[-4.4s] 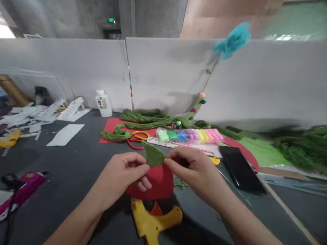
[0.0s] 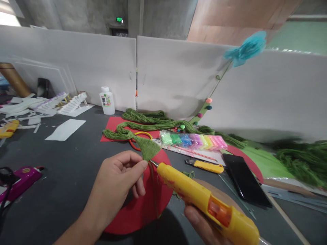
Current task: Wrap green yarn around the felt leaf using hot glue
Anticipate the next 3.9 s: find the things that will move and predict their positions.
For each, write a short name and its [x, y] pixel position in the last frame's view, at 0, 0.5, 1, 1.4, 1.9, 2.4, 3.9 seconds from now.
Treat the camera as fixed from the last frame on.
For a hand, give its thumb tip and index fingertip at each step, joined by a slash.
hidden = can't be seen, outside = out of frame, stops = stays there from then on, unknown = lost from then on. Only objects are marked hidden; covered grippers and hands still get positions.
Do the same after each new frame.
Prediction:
red felt crescent with green yarn-wrapped tip: [151, 191] [151, 191] [152, 192] [131, 165] [129, 161] [141, 155] [160, 181]
yellow hot glue gun with orange trigger: hidden hidden [207, 191] [200, 190] [151, 231] [161, 228] [161, 228]
loose green yarn strand: [183, 182] [183, 182] [183, 182] [183, 182] [183, 182] [197, 182] [189, 189]
left hand: [148, 160]/[145, 168] [148, 161]/[145, 168] [148, 160]/[146, 166] [130, 144]/[129, 148] [127, 140]/[124, 144] [137, 145]/[134, 148] [150, 166]/[147, 168]

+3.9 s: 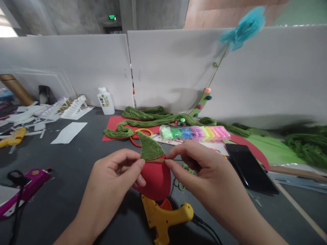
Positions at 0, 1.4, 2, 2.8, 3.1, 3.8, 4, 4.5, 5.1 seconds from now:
red felt crescent with green yarn-wrapped tip: [156, 174] [158, 186] [158, 189] [158, 189] [164, 163] [169, 151] [177, 143] [170, 163] [180, 176]
loose green yarn strand: [181, 178] [184, 182] [186, 183] [190, 183] [195, 180] [222, 172] [219, 175] [211, 182] [203, 190]
left hand: [146, 160]/[144, 162] [150, 162]/[150, 175] [148, 166]/[148, 177] [152, 159]/[152, 170] [141, 150]/[141, 151] [169, 152]/[163, 171] [163, 152]/[158, 170] [162, 161]/[160, 175] [161, 173]/[162, 186]
right hand: [173, 160]/[169, 162] [171, 162]/[170, 170] [170, 163]/[171, 171] [173, 161]/[177, 167] [187, 146]/[188, 154] [175, 173]/[167, 169] [172, 167]/[168, 175] [171, 161]/[171, 167] [182, 161]/[183, 162]

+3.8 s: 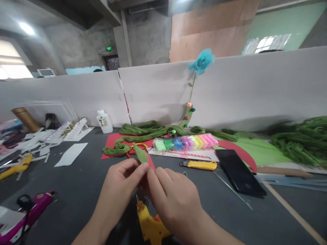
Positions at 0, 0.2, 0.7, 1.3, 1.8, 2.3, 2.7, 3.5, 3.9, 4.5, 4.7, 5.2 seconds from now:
red felt crescent with green yarn-wrapped tip: [147, 162] [155, 155] [152, 172] [157, 182] [156, 175] [152, 173] [154, 174] [156, 180] [145, 158] [141, 152] [139, 150] [138, 154]
yellow hot glue gun with orange trigger: [150, 225] [150, 225] [150, 225] [150, 225] [150, 225] [150, 225] [150, 225] [150, 225] [150, 225] [143, 227] [140, 224] [156, 160]
loose green yarn strand: [184, 174] [181, 176] [174, 181] [167, 187] [163, 189] [153, 191] [153, 191] [162, 200] [166, 202] [162, 204] stops
left hand: [148, 163]/[143, 179] [146, 164]/[141, 179] [145, 171]/[144, 184] [144, 182]/[144, 192] [143, 167]/[141, 167] [138, 164]/[136, 163] [141, 163]/[140, 163] [145, 169]/[143, 176] [134, 158]/[133, 162] [129, 154]/[127, 157] stops
right hand: [150, 179]/[146, 177] [150, 175]/[149, 182] [151, 170]/[152, 176] [158, 169]/[158, 170] [159, 159]/[160, 166] [155, 162]/[155, 167] [155, 162]/[156, 167] [158, 163]/[156, 164] [157, 164]/[152, 163] [154, 223]/[149, 219] [157, 239]/[146, 221] [152, 169]/[151, 168]

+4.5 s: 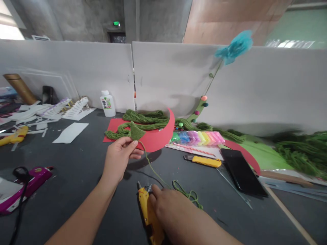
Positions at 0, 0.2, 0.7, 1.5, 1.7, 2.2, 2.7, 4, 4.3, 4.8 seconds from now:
red felt crescent with green yarn-wrapped tip: [152, 140] [150, 138] [151, 142] [154, 136] [154, 136] [155, 136] [155, 136] [151, 140] [137, 135] [158, 142]
yellow hot glue gun with orange trigger: [149, 214] [153, 214] [183, 151] [177, 156] [177, 155] [177, 155] [180, 154] [188, 149] [146, 220] [146, 205]
loose green yarn strand: [185, 193] [185, 193] [185, 193] [185, 193] [185, 193] [185, 193] [185, 193] [185, 193] [185, 193] [151, 164]
left hand: [140, 140]/[136, 143] [137, 139]/[133, 141] [141, 140]/[136, 143] [143, 142]/[138, 144] [143, 142]/[138, 144] [143, 142]/[138, 143] [143, 142]/[139, 144] [138, 139]/[134, 142] [131, 136]/[126, 138] [142, 141]/[138, 143]
right hand: [158, 210]/[153, 206] [168, 229]/[156, 210] [170, 159]/[168, 158] [162, 159]/[159, 159] [163, 159]/[161, 162] [163, 160]/[160, 160] [166, 160]/[164, 157] [171, 158]/[172, 152] [174, 221]/[159, 221] [155, 181]/[154, 184]

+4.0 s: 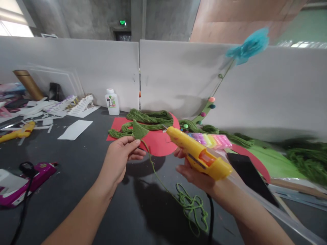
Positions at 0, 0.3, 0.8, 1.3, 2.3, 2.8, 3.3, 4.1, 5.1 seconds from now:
red felt crescent with green yarn-wrapped tip: [157, 142] [142, 136] [164, 144] [174, 149] [178, 175] [181, 180] [183, 183] [184, 190] [183, 191]
yellow hot glue gun with orange trigger: [198, 154] [150, 225] [151, 210] stops
loose green yarn strand: [191, 206] [191, 206] [156, 166] [199, 215] [203, 208] [210, 218] [212, 219] [216, 224] [213, 226]
left hand: [143, 140]/[139, 142] [136, 137]/[130, 138] [148, 143]/[143, 144] [156, 150]/[154, 151] [161, 156]/[156, 157] [162, 158]/[158, 157] [165, 165]/[167, 163] [166, 162]/[169, 163] [161, 169]/[165, 176]
right hand: [178, 162]/[180, 156] [179, 228]/[163, 227] [159, 184]/[159, 187] [161, 166]/[160, 159] [180, 159]/[179, 163] [183, 160]/[177, 162] [185, 163]/[183, 168] [186, 164]/[183, 169] [183, 166]/[183, 173]

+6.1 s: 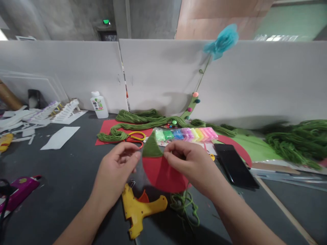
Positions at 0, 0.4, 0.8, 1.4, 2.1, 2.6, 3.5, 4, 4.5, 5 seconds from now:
red felt crescent with green yarn-wrapped tip: [161, 170] [155, 160] [151, 154] [120, 130] [150, 159] [156, 167] [165, 192] [165, 192] [153, 176] [154, 182]
loose green yarn strand: [185, 206] [164, 191] [146, 179] [124, 164] hidden hidden [187, 201] [188, 202] [181, 199] [181, 198]
left hand: [141, 153]/[141, 152] [152, 161]/[153, 167] [147, 156]/[145, 166] [111, 138]/[112, 143] [144, 161]/[142, 172] [146, 168]/[145, 178] [148, 184]/[148, 189] [149, 172]/[149, 175] [150, 162]/[145, 162] [149, 164]/[146, 167]
right hand: [168, 154]/[167, 161] [156, 164]/[154, 168] [152, 169]/[146, 160] [143, 206]/[132, 180] [148, 171]/[150, 174] [156, 175]/[153, 178] [166, 165]/[166, 170] [170, 159]/[171, 167] [165, 156]/[168, 162] [163, 158]/[164, 163]

